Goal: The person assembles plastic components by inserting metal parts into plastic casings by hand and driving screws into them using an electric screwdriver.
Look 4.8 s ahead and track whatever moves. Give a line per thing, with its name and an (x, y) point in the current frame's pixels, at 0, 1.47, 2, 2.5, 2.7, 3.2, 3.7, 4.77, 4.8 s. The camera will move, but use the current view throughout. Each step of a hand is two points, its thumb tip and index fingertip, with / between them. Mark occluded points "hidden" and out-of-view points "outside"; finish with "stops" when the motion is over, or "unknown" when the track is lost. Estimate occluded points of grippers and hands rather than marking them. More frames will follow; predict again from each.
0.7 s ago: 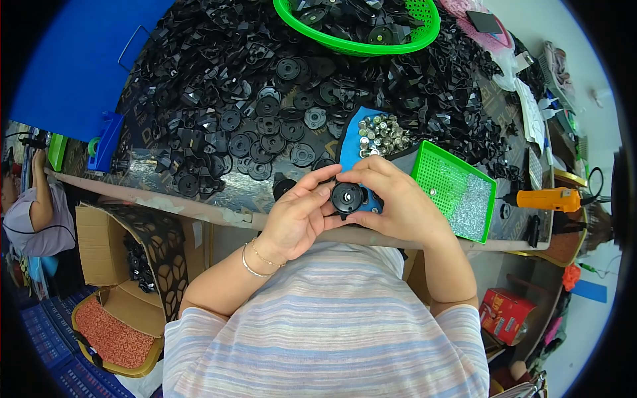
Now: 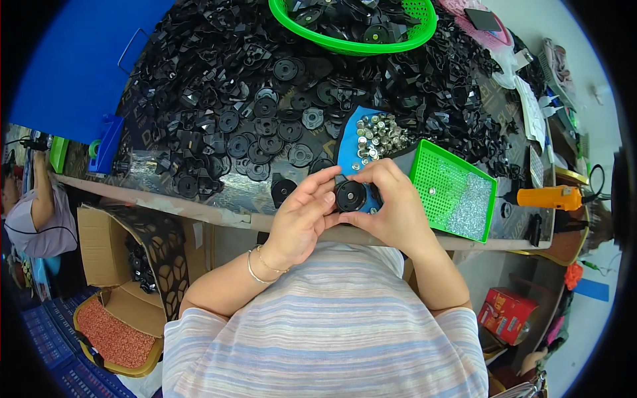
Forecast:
round black plastic casing: (349, 196) (387, 234) (384, 228) (376, 220) stops
orange electric screwdriver: (546, 198) (529, 217) (519, 208) (525, 212) (528, 234) (499, 240) (530, 229) (519, 243) (517, 244)
left hand: (330, 193)/(338, 167) (389, 242)/(394, 226) (387, 236)/(388, 220) (378, 225)/(379, 210) (382, 226)/(382, 210) stops
right hand: (350, 216)/(359, 180) (506, 199)/(518, 193) (496, 190)/(509, 183) (510, 197)/(518, 187) (524, 236)/(524, 209) (453, 242)/(461, 218) (519, 228)/(526, 204) (511, 253)/(511, 222) (505, 255)/(504, 224)

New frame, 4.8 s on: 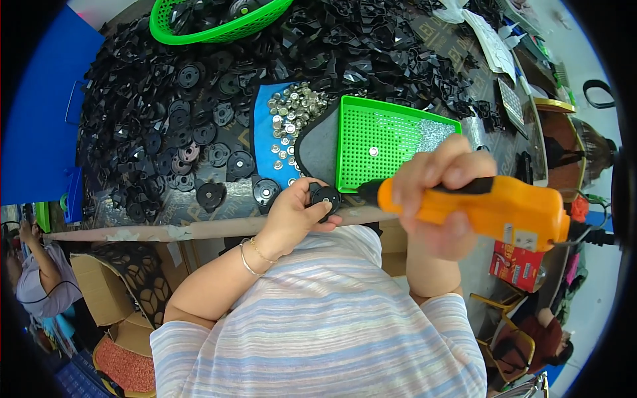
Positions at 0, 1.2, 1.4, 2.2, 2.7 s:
orange electric screwdriver: (471, 205) (497, 176) (487, 158) (485, 145) (498, 184)
right hand: (460, 223)/(452, 175) (489, 190)/(486, 147) (472, 152)/(475, 130) (465, 137)/(471, 120) (501, 191)/(493, 155)

